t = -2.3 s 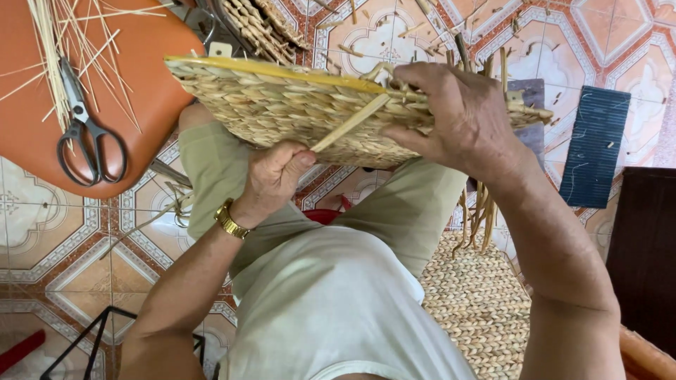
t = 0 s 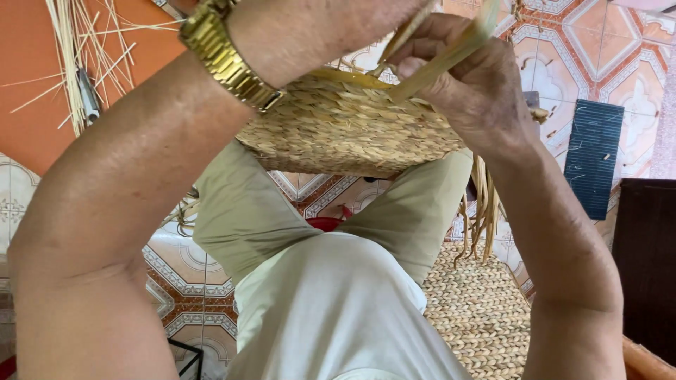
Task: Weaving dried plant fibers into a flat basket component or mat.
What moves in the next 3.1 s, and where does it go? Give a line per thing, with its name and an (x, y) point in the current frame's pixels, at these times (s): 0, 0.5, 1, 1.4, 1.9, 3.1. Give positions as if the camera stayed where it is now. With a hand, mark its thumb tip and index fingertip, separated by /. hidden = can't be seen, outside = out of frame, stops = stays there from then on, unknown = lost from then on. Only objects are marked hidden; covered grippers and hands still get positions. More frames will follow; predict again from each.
woven fiber panel with yellow rim: (354, 119) (352, 119) (345, 118) stops
long flat dried fiber strip: (449, 56) (494, 43) (485, 68) (480, 86) (474, 80) (358, 108)
right hand: (411, 59)/(409, 28) (442, 34)/(442, 38) (412, 54)/(420, 46) (398, 68)/(404, 64) (377, 71)/(380, 68) (386, 96)/(396, 94)

